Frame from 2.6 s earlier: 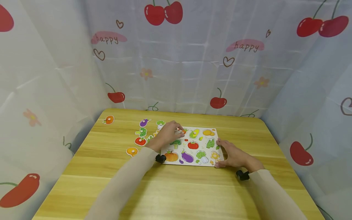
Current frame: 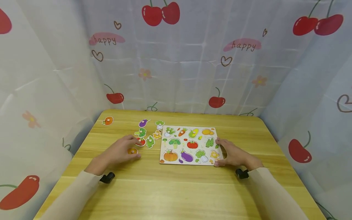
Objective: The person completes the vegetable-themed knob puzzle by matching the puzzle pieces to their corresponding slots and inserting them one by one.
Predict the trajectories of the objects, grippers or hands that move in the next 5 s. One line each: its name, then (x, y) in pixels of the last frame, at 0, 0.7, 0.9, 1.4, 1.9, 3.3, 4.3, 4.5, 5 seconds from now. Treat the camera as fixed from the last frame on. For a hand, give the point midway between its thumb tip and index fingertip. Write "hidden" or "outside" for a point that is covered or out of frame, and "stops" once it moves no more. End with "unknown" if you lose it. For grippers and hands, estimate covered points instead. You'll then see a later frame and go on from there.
orange-yellow potato puzzle piece: (133, 152) (133, 153) (133, 154) (135, 152) (144, 145) (182, 132) (202, 132) (204, 133) (206, 133)
left hand: (143, 151) (138, 154) (137, 153) (137, 152) (146, 146) (184, 134) (203, 132) (205, 133) (204, 136)

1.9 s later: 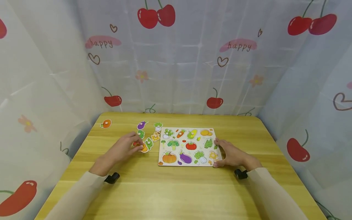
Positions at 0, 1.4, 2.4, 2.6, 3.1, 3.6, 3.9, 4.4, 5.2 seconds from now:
orange-yellow potato puzzle piece: (142, 147) (180, 134) (200, 133) (202, 133) (204, 134) stops
left hand: (144, 148) (182, 135) (201, 133) (203, 133) (203, 136) (205, 137) (206, 138) (207, 138) (202, 137)

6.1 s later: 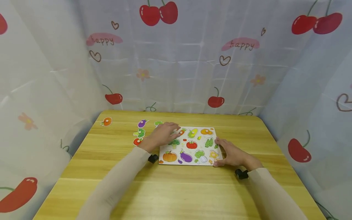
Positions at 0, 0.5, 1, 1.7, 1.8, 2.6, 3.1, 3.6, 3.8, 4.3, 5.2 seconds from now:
green broccoli puzzle piece: (140, 133) (140, 133) (140, 133) (141, 133) (141, 133) (141, 133) (142, 131) (150, 132) (153, 133) (161, 138) (174, 142)
left hand: (182, 132) (166, 131) (153, 131) (142, 132) (142, 132) (142, 133) (143, 131) (150, 132) (153, 134) (162, 138) (173, 141)

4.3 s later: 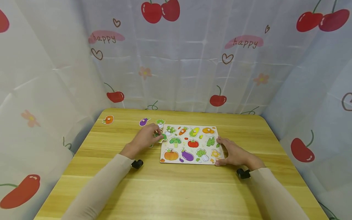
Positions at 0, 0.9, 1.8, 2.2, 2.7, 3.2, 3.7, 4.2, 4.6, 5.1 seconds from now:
green broccoli puzzle piece: (162, 137) (176, 141) stops
left hand: (163, 137) (174, 140) (177, 141) (177, 141) (177, 141) (170, 138) (161, 136) (148, 138) (143, 140) (142, 140)

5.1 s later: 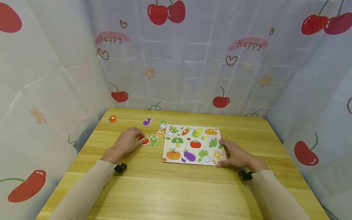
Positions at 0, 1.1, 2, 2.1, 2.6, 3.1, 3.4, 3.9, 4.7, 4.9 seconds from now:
red tomato puzzle piece: (144, 141) (144, 141) (146, 138) (147, 138) (154, 137) (163, 138) (169, 138) (177, 139) (190, 140) (192, 141)
left hand: (145, 139) (145, 140) (146, 138) (147, 138) (155, 137) (164, 138) (169, 138) (178, 139) (191, 139) (193, 139)

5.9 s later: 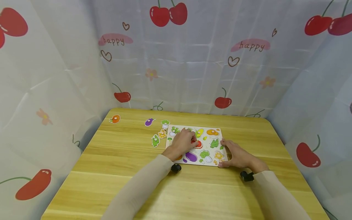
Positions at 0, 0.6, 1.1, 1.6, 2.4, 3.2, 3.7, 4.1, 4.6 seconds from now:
left hand: (198, 143) (199, 145) (198, 145) (199, 145) (201, 146) (196, 145) (178, 138) (161, 136) (155, 140)

